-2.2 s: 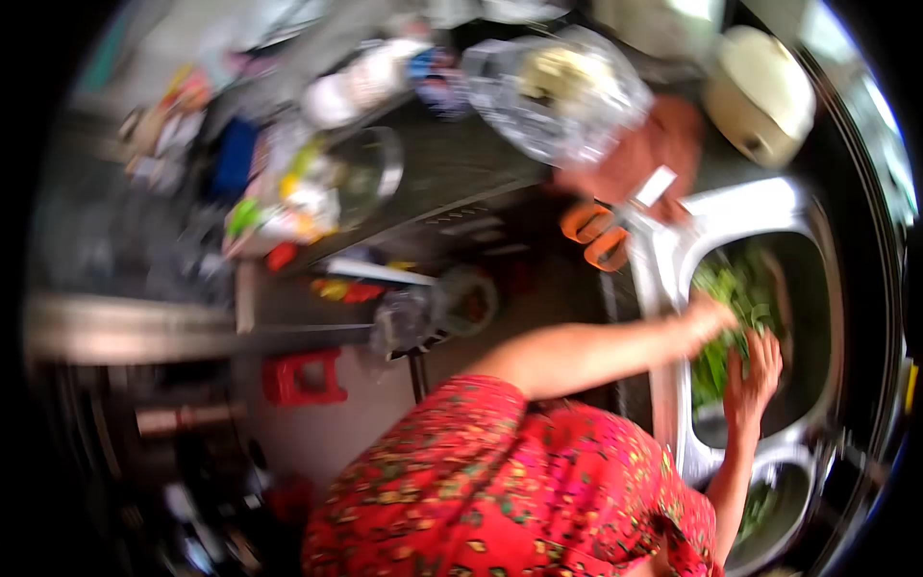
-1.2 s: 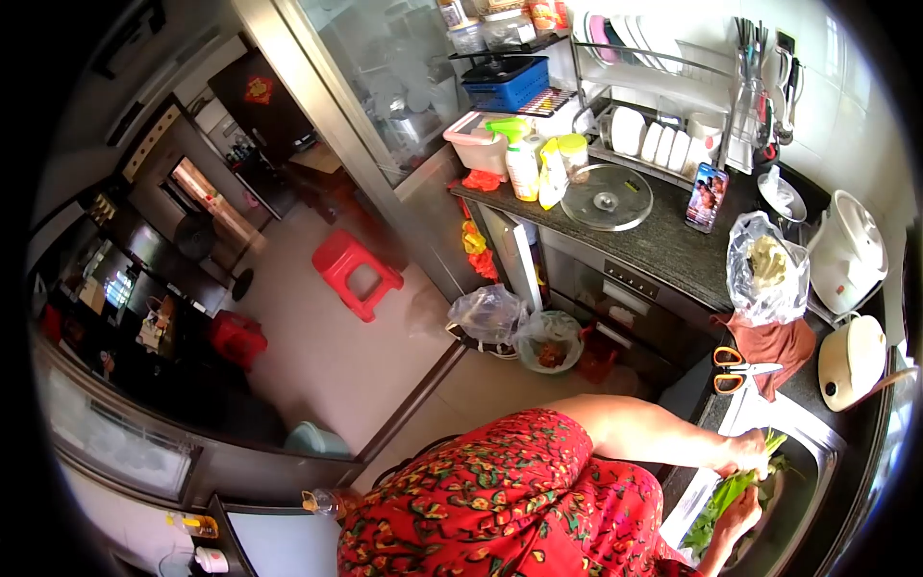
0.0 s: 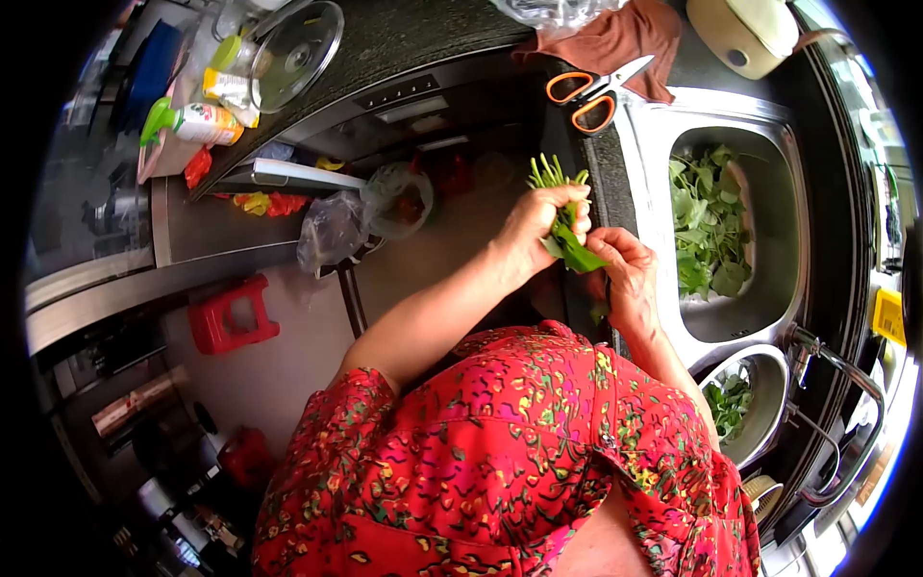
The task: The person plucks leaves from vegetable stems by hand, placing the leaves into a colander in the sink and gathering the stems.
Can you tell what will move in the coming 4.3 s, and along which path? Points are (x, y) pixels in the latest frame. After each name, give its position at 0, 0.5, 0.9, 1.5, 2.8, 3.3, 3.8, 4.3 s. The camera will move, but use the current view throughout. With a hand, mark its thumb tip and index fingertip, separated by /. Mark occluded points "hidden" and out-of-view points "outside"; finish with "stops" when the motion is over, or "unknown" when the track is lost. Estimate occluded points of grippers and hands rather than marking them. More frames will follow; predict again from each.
bunch of green stems: (562, 216) (547, 243) (460, 228) (493, 196) (439, 161) hidden hidden hidden
left hand: (585, 188)/(579, 200) (567, 248)/(567, 251) (461, 209)/(460, 214) (490, 180)/(493, 183) (476, 201)/(465, 207) (402, 196)/(398, 220) (571, 252)/(568, 257) (687, 210)/(683, 214)
right hand: (597, 241)/(587, 247) (565, 269)/(555, 253) (490, 242)/(500, 229) (520, 260)/(527, 251) (476, 224)/(478, 215) (447, 196)/(447, 178) (633, 245)/(632, 238) (748, 293)/(748, 287)

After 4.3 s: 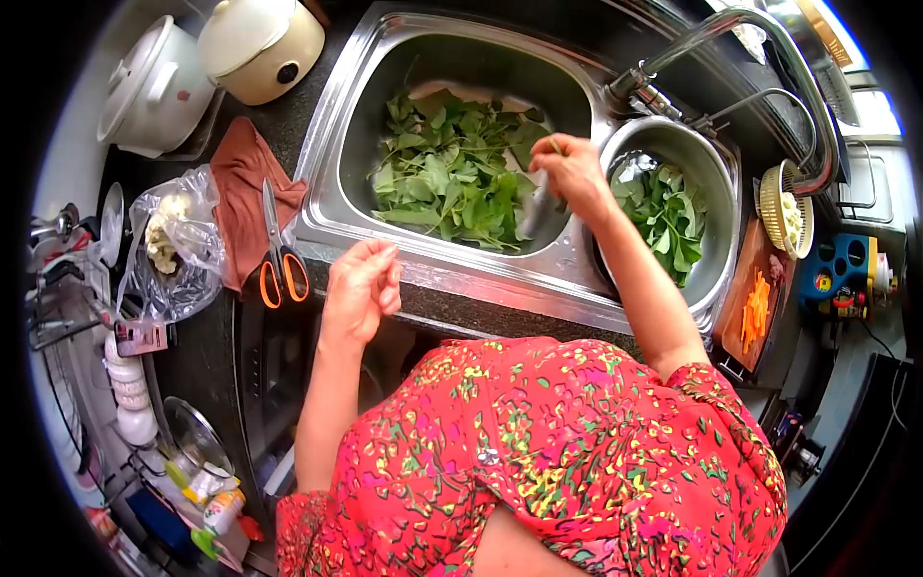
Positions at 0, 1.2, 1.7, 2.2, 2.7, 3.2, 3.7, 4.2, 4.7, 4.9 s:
leafy green sprig: hidden hidden hidden (507, 161) (517, 157) (465, 173) (451, 172) (484, 166) (448, 186) (442, 187)
left hand: (388, 248)/(393, 251) (354, 197)/(359, 201) (352, 203)/(357, 206) (353, 201)/(357, 204) (445, 177)/(451, 175) (439, 178)/(450, 168) (430, 174)/(444, 171) (412, 168)/(427, 167) (426, 168)/(432, 167) (414, 169)/(421, 170)
right hand: (533, 162)/(529, 158) (543, 116)/(557, 102) (519, 157)/(523, 155) (509, 165)/(507, 164) (511, 139)/(505, 139) (485, 157)/(482, 157) (477, 138)/(466, 158) (476, 146)/(471, 149) (443, 172)/(450, 177) (445, 177)/(450, 184)

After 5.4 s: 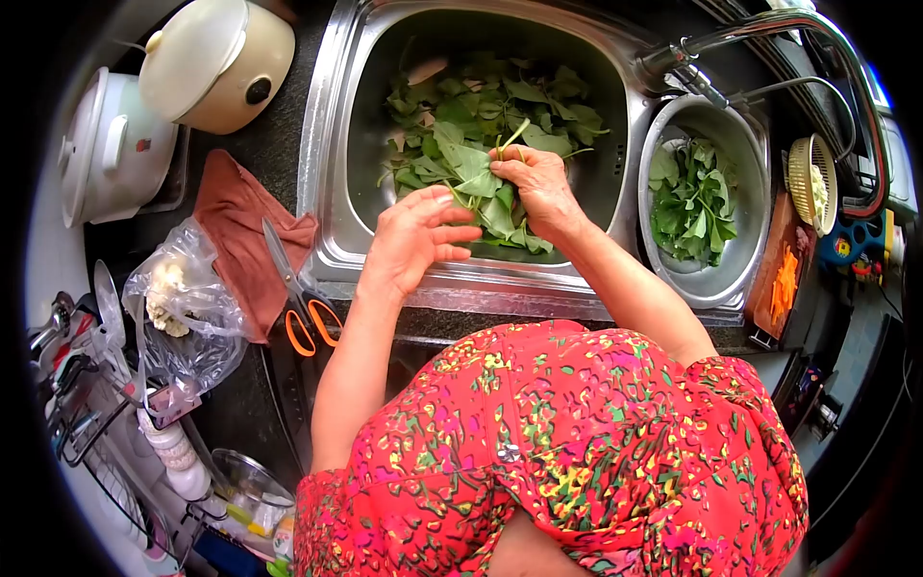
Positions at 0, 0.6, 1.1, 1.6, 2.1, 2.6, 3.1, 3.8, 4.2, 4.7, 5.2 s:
leafy green sprig: (487, 188) (518, 173) (550, 250) (583, 246) (576, 244) (619, 282) (668, 312) (740, 204) hidden hidden hidden
left hand: (437, 192)/(450, 195) (467, 204)/(466, 206) (554, 224)/(541, 225) (595, 228)/(587, 215) (572, 209)/(567, 208) (637, 255)/(627, 246) (690, 270)/(672, 274) (534, 233)/(542, 248) (430, 198)/(440, 210) (404, 208)/(414, 199) (495, 218)/(506, 214)
right hand: (495, 165)/(485, 162) (536, 166)/(530, 162) (546, 260)/(541, 246) (578, 243)/(571, 238) (575, 241)/(574, 240) (600, 264)/(599, 260) (675, 289)/(658, 288) (752, 190)/(759, 180) (640, 170)/(634, 160) (563, 172)/(558, 163) (593, 154)/(590, 156)

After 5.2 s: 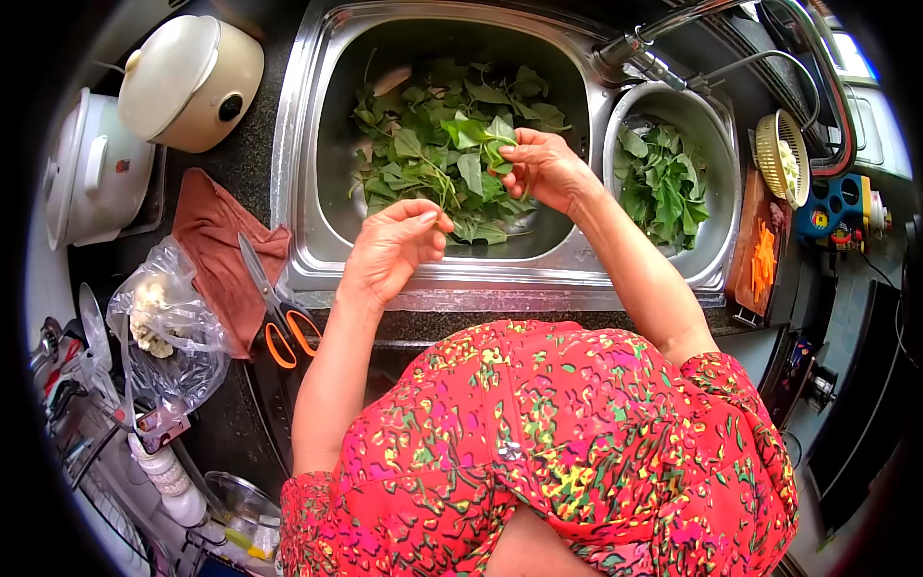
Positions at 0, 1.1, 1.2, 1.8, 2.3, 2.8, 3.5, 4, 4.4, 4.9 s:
broad green leaf with stalk: hidden hidden hidden (502, 204) (476, 218) (511, 191) (506, 191) (437, 204) (445, 210) (463, 243)
left hand: (427, 211)/(435, 207) (391, 217)/(399, 212) (380, 222)/(387, 213) (421, 219)/(425, 210) (438, 185)/(439, 192) (390, 180)/(390, 187) (401, 180)/(396, 192) (385, 181)/(402, 177) (391, 180)/(401, 180) (459, 212)/(456, 217)
right hand: (504, 144)/(502, 146) (502, 162)/(496, 159) (514, 190)/(512, 186) (503, 188)/(502, 191) (500, 203)/(489, 199) (526, 172)/(524, 171) (502, 161)/(493, 183) (503, 142)/(495, 174) (490, 144)/(494, 156) (477, 232)/(476, 229)

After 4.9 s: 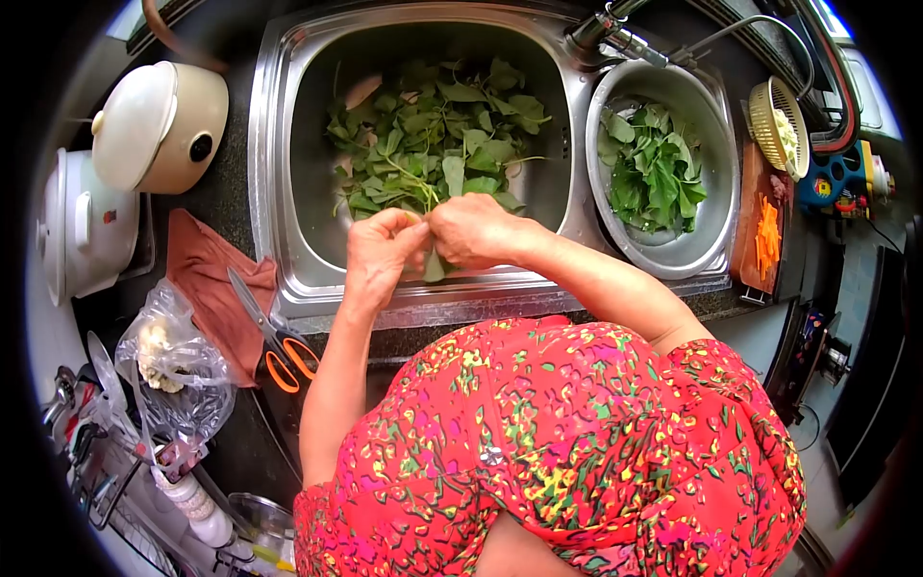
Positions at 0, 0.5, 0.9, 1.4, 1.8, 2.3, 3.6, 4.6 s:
broad green leaf with stalk: (436, 257) (432, 254) (442, 245) (453, 231) hidden hidden hidden hidden
leafy green sprig: hidden hidden hidden hidden hidden (458, 136) (449, 207) (627, 161)
left hand: (427, 227)/(425, 232) (424, 213)/(426, 219) (413, 215)/(417, 218) (425, 235)/(429, 237) (310, 255)/(316, 243) (310, 238)/(325, 249) (454, 235)/(457, 230) (484, 265)/(486, 272)
right hand: (449, 244)/(449, 240) (449, 233)/(452, 229) (445, 216)/(450, 205) (500, 211)/(502, 215) (600, 158)/(605, 130) (471, 131)/(470, 138) (444, 218)/(440, 213) (637, 175)/(638, 155)

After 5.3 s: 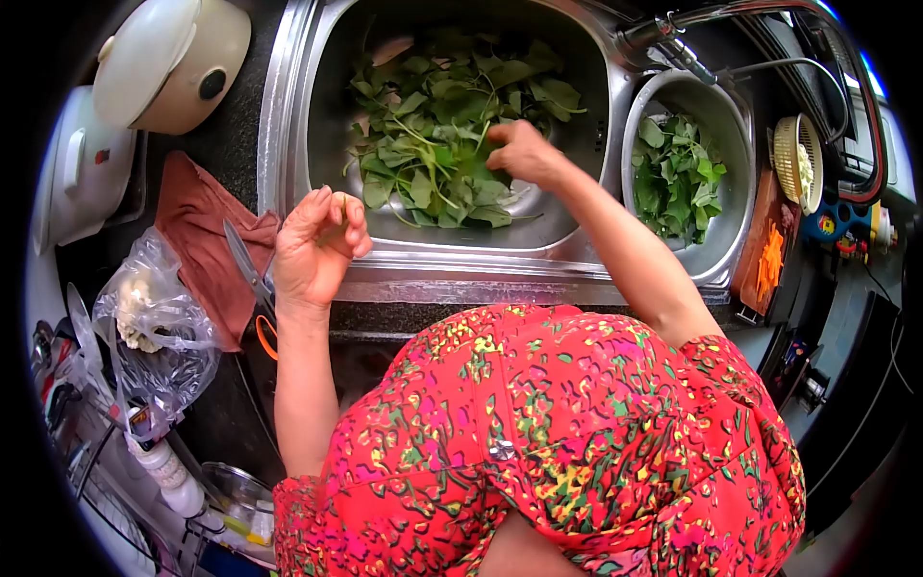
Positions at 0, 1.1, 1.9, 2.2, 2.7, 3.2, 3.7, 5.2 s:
leafy green sprig: (476, 151) (449, 158) (461, 155) (450, 181) (446, 192) (380, 217) (354, 211) hidden
heap of plucked green leaves: (676, 176) (676, 176) (676, 176) (676, 176) (676, 176) (677, 172) (710, 178) (685, 169)
pile of leafy greens with stems: (450, 137) (450, 137) (450, 137) (450, 137) (450, 137) (450, 137) (450, 137) (442, 157)
left hand: (321, 192)/(336, 212) (392, 138)/(392, 146) (381, 141)/(392, 153) (396, 145)/(402, 157) (441, 163)/(441, 178) (377, 177)/(386, 192) (346, 176)/(357, 191) (335, 208)/(345, 218)
right hand: (495, 159)/(490, 149) (518, 168)/(515, 160) (521, 147)/(512, 153) (488, 213)/(486, 202) (524, 170)/(524, 169) (629, 178)/(668, 145) (723, 171)/(720, 160) (531, 223)/(498, 205)

